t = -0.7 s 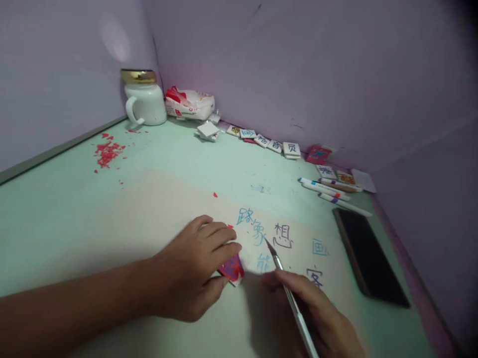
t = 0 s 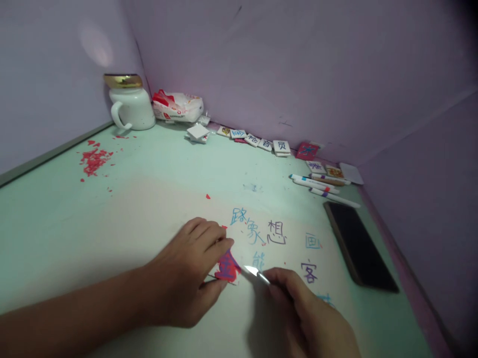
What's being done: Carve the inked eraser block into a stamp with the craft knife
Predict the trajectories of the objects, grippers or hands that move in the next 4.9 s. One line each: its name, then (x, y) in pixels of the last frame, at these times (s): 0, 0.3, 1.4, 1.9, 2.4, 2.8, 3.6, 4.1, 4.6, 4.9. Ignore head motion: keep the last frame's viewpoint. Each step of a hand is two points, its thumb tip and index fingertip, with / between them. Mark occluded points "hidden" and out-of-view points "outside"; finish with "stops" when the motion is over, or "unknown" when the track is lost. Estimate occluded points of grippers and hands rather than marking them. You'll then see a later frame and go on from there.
silver craft knife: (270, 284) (269, 288) (267, 293) (266, 290) (267, 293) (266, 293) (268, 296) stops
right hand: (274, 292)/(261, 284) (262, 287)/(260, 286) (269, 293)/(251, 273) (261, 291)/(252, 283) (264, 289)/(255, 288) (260, 285)/(252, 290) (259, 288)/(253, 297) (258, 287)/(255, 303) (256, 285)/(255, 301) (258, 286)/(259, 306)

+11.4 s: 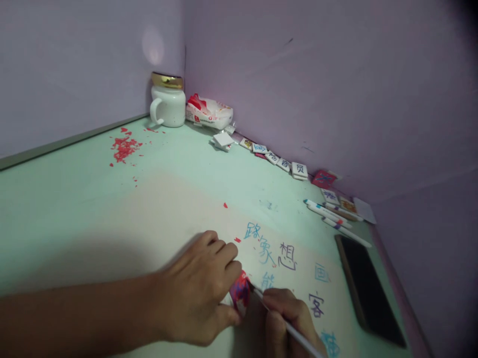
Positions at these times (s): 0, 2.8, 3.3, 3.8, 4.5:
silver craft knife: hidden hidden hidden (305, 323) (293, 316)
left hand: (238, 309)/(229, 291) (234, 299)/(251, 280) (234, 295)/(250, 279) (223, 293)/(252, 275) (224, 286)/(255, 273)

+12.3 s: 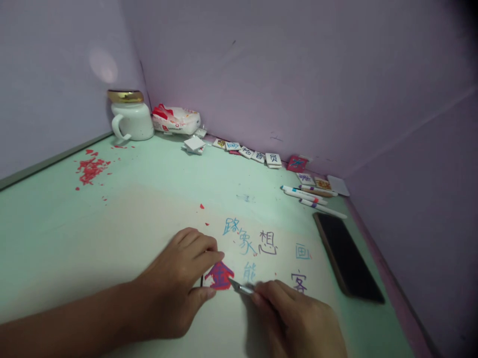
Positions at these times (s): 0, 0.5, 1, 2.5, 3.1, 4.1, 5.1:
silver craft knife: (260, 297) (262, 297) (263, 297) (263, 302) (262, 296) (272, 282) (268, 281)
left hand: (208, 279)/(227, 264) (206, 283)/(224, 264) (207, 281)/(225, 265) (208, 284)/(225, 262) (210, 284)/(225, 260) (209, 281)/(226, 241) (208, 289)/(232, 258)
right hand: (262, 292)/(256, 307) (263, 293)/(252, 295) (259, 290)/(250, 304) (259, 294)/(252, 306) (257, 290)/(251, 296) (266, 278)/(260, 277) (267, 281)/(261, 280)

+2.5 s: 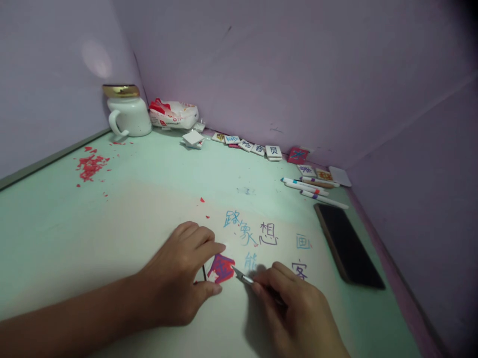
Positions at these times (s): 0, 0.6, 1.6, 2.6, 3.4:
red and purple inked eraser block: (220, 267) (219, 266) (214, 264) (217, 267) (207, 262)
silver craft knife: (264, 290) (264, 285) (273, 271) (269, 271) (269, 273)
left hand: (210, 275)/(226, 253) (212, 275)/(226, 252) (211, 272)/(227, 232) (211, 279)/(233, 249) (207, 269)/(210, 254)
right hand: (260, 284)/(254, 295) (259, 279)/(253, 285) (267, 267)/(261, 267) (268, 270)/(262, 270) (262, 270)/(256, 263)

